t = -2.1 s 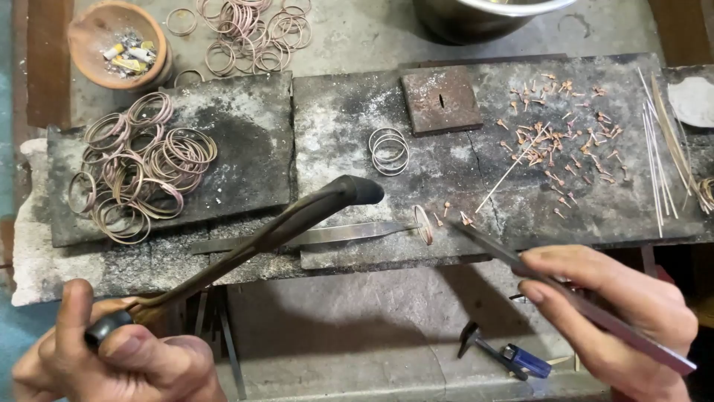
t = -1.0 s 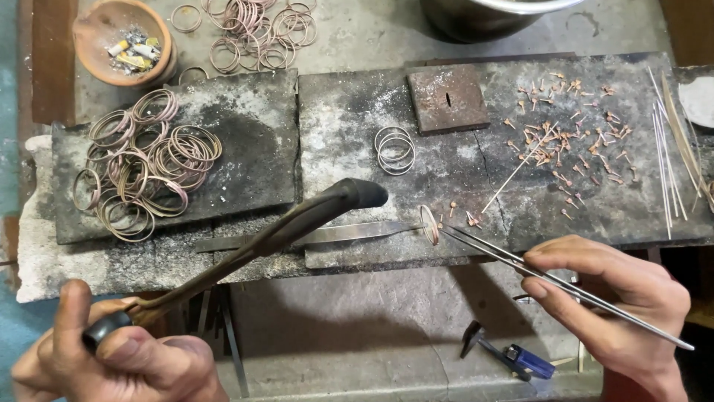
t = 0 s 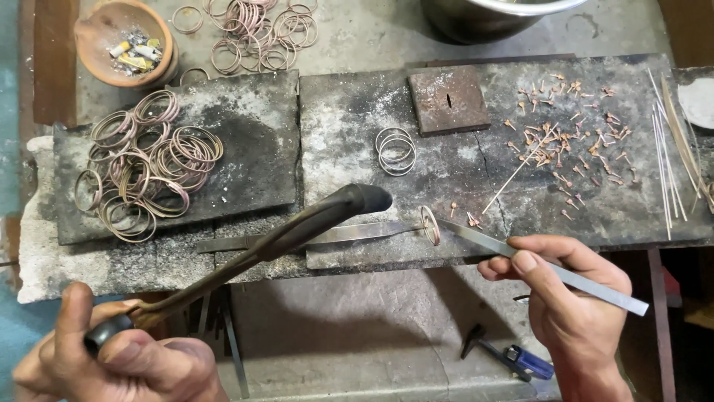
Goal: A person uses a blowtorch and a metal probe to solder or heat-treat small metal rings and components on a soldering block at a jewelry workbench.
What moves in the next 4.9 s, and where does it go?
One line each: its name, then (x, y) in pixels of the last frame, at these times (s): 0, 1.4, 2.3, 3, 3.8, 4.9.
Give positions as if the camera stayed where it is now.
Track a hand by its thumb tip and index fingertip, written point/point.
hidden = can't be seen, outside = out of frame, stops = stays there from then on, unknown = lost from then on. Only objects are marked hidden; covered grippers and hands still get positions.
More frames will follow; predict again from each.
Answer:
brass blowtorch: (242, 261) (298, 296) (299, 302) (299, 308) (299, 312) (299, 314)
steel tweezers: (543, 266) (543, 299) (540, 287) stops
left hand: (108, 345)/(70, 286) (150, 361)/(110, 302) (163, 369)/(153, 334) (170, 364)/(167, 344) (175, 368)/(165, 349) (163, 354)/(150, 357)
right hand: (519, 256)/(517, 241) (528, 296)/(539, 286) (527, 289)/(539, 277) stops

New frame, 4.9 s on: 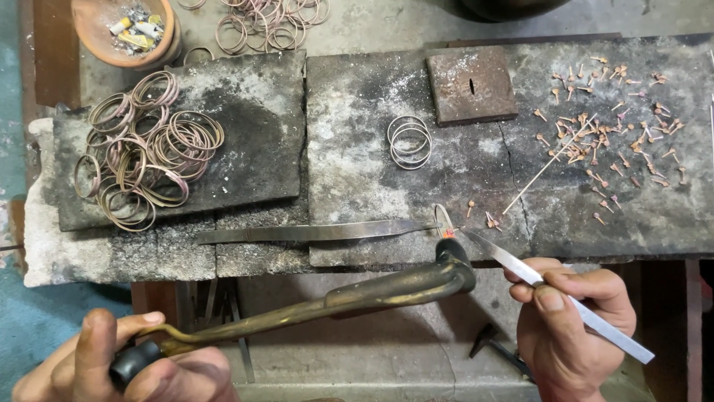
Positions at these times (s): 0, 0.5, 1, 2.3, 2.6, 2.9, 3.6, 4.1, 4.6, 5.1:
brass blowtorch: (301, 313) (301, 316) (299, 316) (268, 288) (265, 285) (263, 272) (228, 262) (224, 249) (214, 238) (319, 119)
steel tweezers: (560, 296) (560, 296) (560, 297) (559, 296) (566, 298) (576, 293) outside (548, 208) (591, 212) (566, 317)
metal ring: (443, 219) (443, 219) (443, 219) (443, 219) (443, 219) (443, 219) outside hidden hidden hidden
metal ring: (409, 151) (409, 151) (409, 151) (409, 151) (409, 151) (409, 151) (409, 151) (409, 151) (421, 170) (445, 218)
left hand: (161, 348)/(141, 356) (174, 349)/(152, 346) (180, 343)/(125, 337) (115, 386)/(51, 322) (118, 378)/(59, 312) (119, 357)/(68, 300) (69, 377)/(42, 303) (78, 353)/(57, 289) (88, 355)/(13, 280) (255, 225)/(204, 197)
right hand: (545, 297)/(560, 286) (544, 297)/(559, 285) (544, 298)/(560, 287) (544, 298)/(560, 285) (569, 304)/(567, 280) (562, 277)/(557, 275) outside (494, 194)/(509, 168) (528, 192)/(536, 179) (509, 300)/(520, 274)

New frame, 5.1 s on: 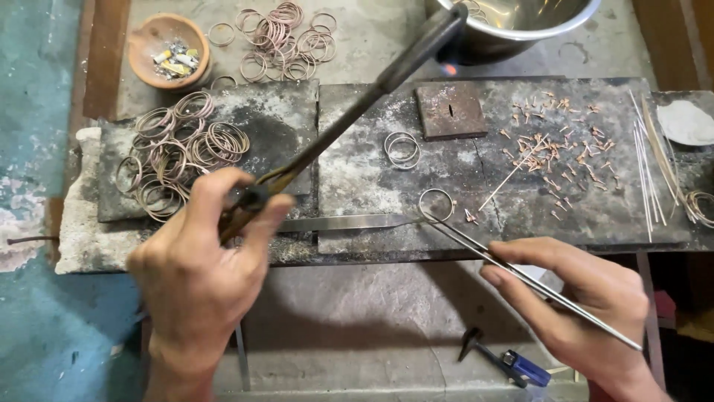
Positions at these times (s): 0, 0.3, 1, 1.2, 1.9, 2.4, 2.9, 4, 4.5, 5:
brass blowtorch: (340, 125) (415, 149) (434, 147) (434, 153) (444, 149) (442, 151) (351, 135) (312, 275) stops
steel tweezers: (533, 284) (531, 273) (506, 267) (541, 276) (526, 268) (529, 265) (591, 267) (544, 271) stops
metal ring: (436, 205) (433, 208) (429, 218) (430, 218) (432, 220) (431, 219) (433, 212) stops
thin solder rod: (512, 173) (512, 173) (512, 173) (512, 173) (512, 173) (512, 173) (512, 173) (490, 196) hidden hidden
left hand: (288, 205)/(246, 184) (355, 233)/(343, 203) (353, 232)/(345, 205) (360, 236)/(345, 210) (353, 232)/(348, 209) (352, 234)/(347, 209) (286, 239)/(219, 204) (183, 320)/(154, 267) (184, 311)/(156, 262) (191, 321)/(194, 276)
right hand: (489, 274)/(497, 252) (510, 269)/(511, 253) (514, 269)/(505, 257) (547, 282)/(543, 261) (507, 260)/(503, 250) (515, 257)/(507, 248) (587, 250)/(579, 247) (536, 281)/(547, 263) stops

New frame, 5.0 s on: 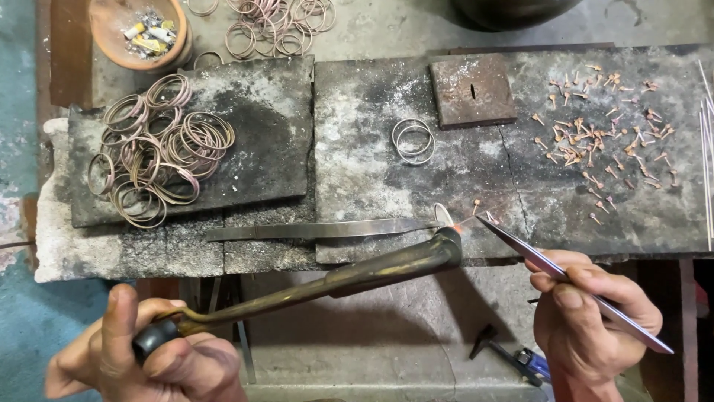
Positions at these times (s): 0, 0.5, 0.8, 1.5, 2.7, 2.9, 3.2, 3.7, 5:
brass blowtorch: (303, 291) (303, 288) (304, 288) (307, 286) (264, 250) (261, 252) (272, 254) stops
steel tweezers: (573, 284) (572, 284) (572, 284) (571, 284) (549, 314) (559, 314) (583, 294) (588, 294) (589, 291)
thin solder rod: hidden hidden hidden (525, 186) (554, 171) stops
small copper pin: (476, 205) (476, 205) (476, 205) (476, 205) (476, 205) (477, 208) (449, 225) (452, 222) (458, 210)
left hand: (164, 350)/(167, 297) (154, 341)/(121, 283) (158, 339)/(125, 281) (162, 340)/(130, 281) (137, 341)/(94, 281) (126, 346)/(87, 284) (140, 337)/(106, 277) stops
right hand: (565, 298)/(580, 279) (562, 298)/(575, 278) (562, 297)/(576, 277) (558, 296)/(573, 276) (524, 296)/(540, 283) (537, 300)/(544, 280) (543, 287)/(553, 268) (555, 290)/(561, 269) (557, 276)/(561, 257)

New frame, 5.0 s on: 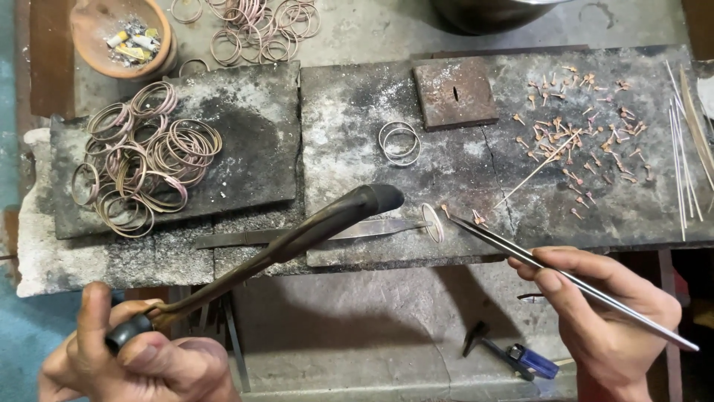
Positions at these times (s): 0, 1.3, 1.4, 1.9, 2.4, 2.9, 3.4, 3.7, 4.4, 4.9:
brass blowtorch: (261, 261) (277, 288) (282, 284) (288, 277) (296, 284) (292, 245) (303, 244) (303, 243) (300, 290) (300, 297)
steel tweezers: (573, 284) (564, 291) (571, 285) (578, 268) (570, 264) (550, 293) (544, 295) (544, 297) (566, 278) (564, 276)
small copper pin: (446, 210) (460, 214) (457, 224) (450, 226) (443, 228) (436, 231) stops
left hand: (127, 345)/(92, 288) (151, 361)/(119, 310) (126, 356)/(90, 288) (120, 343)/(80, 270) (127, 332)/(96, 272) (176, 295)/(153, 246) (193, 291)/(175, 239) (191, 290)/(173, 239) (143, 344)/(99, 277) (154, 352)/(117, 297)
right hand: (543, 271)/(546, 252) (551, 294)/(548, 262) (553, 296)/(555, 264) (549, 264)/(549, 247) (550, 262)/(552, 250) (528, 286)/(536, 277) (516, 292)/(527, 279) (515, 293)/(524, 282) (544, 282)/(552, 263) (545, 278)/(549, 262)

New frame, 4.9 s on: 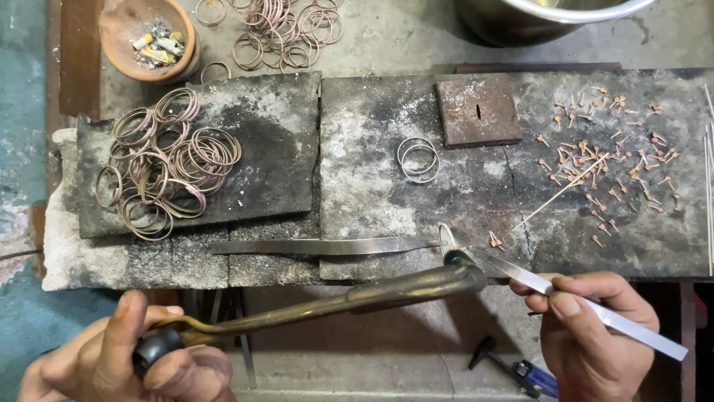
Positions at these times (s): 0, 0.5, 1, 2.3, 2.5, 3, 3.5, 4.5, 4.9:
left hand: (171, 357)/(138, 301) (167, 353)/(133, 291) (170, 364)/(173, 344) (209, 359)/(176, 352) (207, 359)/(175, 353) (205, 357)/(177, 350) (199, 356)/(176, 353) (203, 354)/(172, 353) (183, 361)/(171, 351)

